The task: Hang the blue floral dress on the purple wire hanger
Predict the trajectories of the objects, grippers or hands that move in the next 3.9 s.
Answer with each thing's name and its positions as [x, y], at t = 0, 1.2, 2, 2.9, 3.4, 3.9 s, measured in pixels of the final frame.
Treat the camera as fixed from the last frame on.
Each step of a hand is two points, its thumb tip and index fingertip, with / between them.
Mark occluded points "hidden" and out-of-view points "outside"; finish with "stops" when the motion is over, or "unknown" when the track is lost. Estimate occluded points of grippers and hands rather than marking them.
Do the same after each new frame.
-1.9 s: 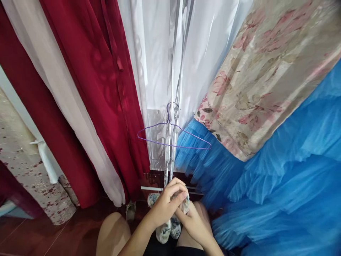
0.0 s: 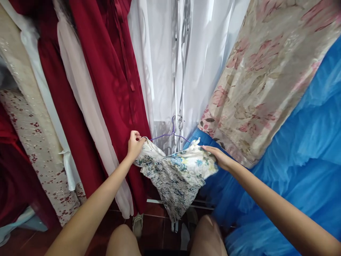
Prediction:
blue floral dress: [177, 178] [153, 209] [165, 200] [173, 185] [172, 184] [179, 179]
purple wire hanger: [174, 140] [142, 161] [180, 159] [181, 144] [182, 140] [182, 140]
left hand: [146, 139]/[143, 136] [151, 139]/[156, 147] unknown
right hand: [202, 149]/[199, 152] [186, 226]/[168, 180] [204, 184]/[206, 162] [195, 183]/[192, 162] [180, 191]/[181, 200] [185, 196]/[186, 207]

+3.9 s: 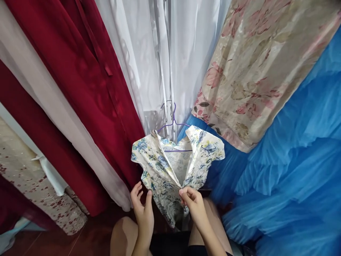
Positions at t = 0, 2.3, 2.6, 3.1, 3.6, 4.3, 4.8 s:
blue floral dress: [173, 172] [171, 173] [173, 169] [174, 169] [201, 195] [190, 222] [167, 177]
left hand: [150, 191]/[144, 184] [161, 146]/[167, 136] [172, 143]/[175, 144] [131, 152]/[132, 156] [183, 189]/[186, 194] [166, 236]/[168, 229] [127, 145]/[131, 142]
right hand: [180, 189]/[182, 199] [181, 149]/[178, 153] [175, 147]/[176, 153] [181, 174]/[181, 181] [205, 200]/[205, 199] [212, 234]/[193, 212] [194, 157]/[191, 151]

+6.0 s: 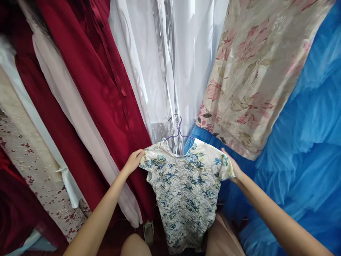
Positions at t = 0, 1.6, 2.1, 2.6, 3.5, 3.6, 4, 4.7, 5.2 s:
blue floral dress: [185, 186] [174, 191] [174, 187] [174, 184] [175, 178] [177, 178] [176, 183] [182, 191] [208, 212]
purple wire hanger: [180, 142] [178, 144] [173, 142] stops
left hand: [147, 151]/[146, 157] [153, 197]/[163, 195] [165, 205]/[164, 197] [152, 202]/[144, 196] [191, 212]/[191, 214] [183, 191]/[183, 189] [173, 147]/[176, 148] [157, 168]/[158, 170] [204, 208]/[206, 201]
right hand: [220, 147]/[213, 150] [208, 214]/[200, 213] [182, 194]/[185, 201] [188, 205]/[192, 213] [177, 150]/[179, 155] [178, 149]/[178, 152] [177, 152]/[177, 155] [189, 187]/[190, 189] [207, 196]/[208, 201]

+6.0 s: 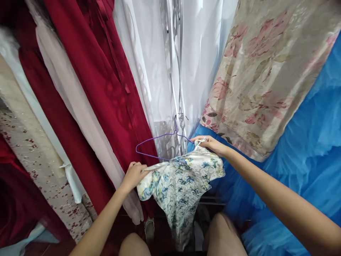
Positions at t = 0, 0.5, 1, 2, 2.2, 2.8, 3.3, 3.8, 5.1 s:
blue floral dress: [181, 186] [182, 177] [181, 178] [191, 177] [186, 184] [154, 201] [183, 178] [179, 180] [186, 179]
purple wire hanger: [173, 144] [177, 141] [177, 140] [182, 135] [161, 148] [175, 161] [184, 145] [187, 141] [187, 141]
left hand: [151, 170]/[148, 172] [144, 144]/[147, 143] [141, 141]/[145, 137] [160, 140]/[157, 145] [155, 139]/[153, 145] [179, 159]/[179, 146] [175, 185]/[170, 177] [171, 196]/[168, 191] [194, 202]/[194, 201]
right hand: [197, 145]/[191, 141] [196, 146]/[193, 148] [195, 145]/[192, 146] [217, 136]/[217, 143] [201, 148]/[196, 158] [205, 171]/[205, 151] [217, 159]/[213, 139] [184, 189]/[188, 196] [190, 144]/[189, 148]

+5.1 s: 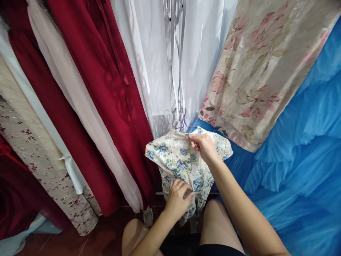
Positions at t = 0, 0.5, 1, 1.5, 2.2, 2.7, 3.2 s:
blue floral dress: [185, 167] [187, 169] [184, 159] [202, 171] [203, 209] [183, 169] [180, 167]
left hand: [192, 188]/[192, 187] [182, 137]/[184, 140] [151, 126]/[152, 129] [177, 161]/[177, 165] [199, 188]/[199, 197] [155, 150]/[155, 149] [153, 146]/[151, 146]
right hand: [190, 135]/[189, 138] [187, 142]/[189, 148] [187, 151]/[189, 157] [222, 171]/[220, 174] [204, 195]/[208, 197] [199, 144]/[195, 139] [197, 149]/[197, 149]

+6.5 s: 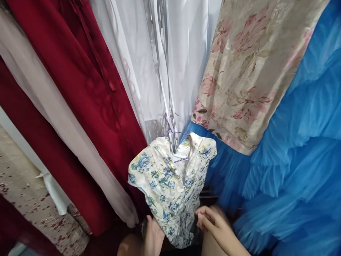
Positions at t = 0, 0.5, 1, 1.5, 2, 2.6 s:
blue floral dress: [172, 186] [171, 182] [170, 185] [175, 173] [170, 174] [173, 173]
left hand: [156, 211]/[165, 200] [173, 225]/[174, 216] [154, 216]/[150, 210] [185, 204]/[186, 208] [183, 206]/[184, 208] [188, 212]/[189, 214]
right hand: [199, 213]/[196, 215] [179, 189]/[181, 189] [185, 198]/[187, 203] [187, 194]/[190, 202] [179, 160]/[180, 160] [180, 164]/[179, 161]

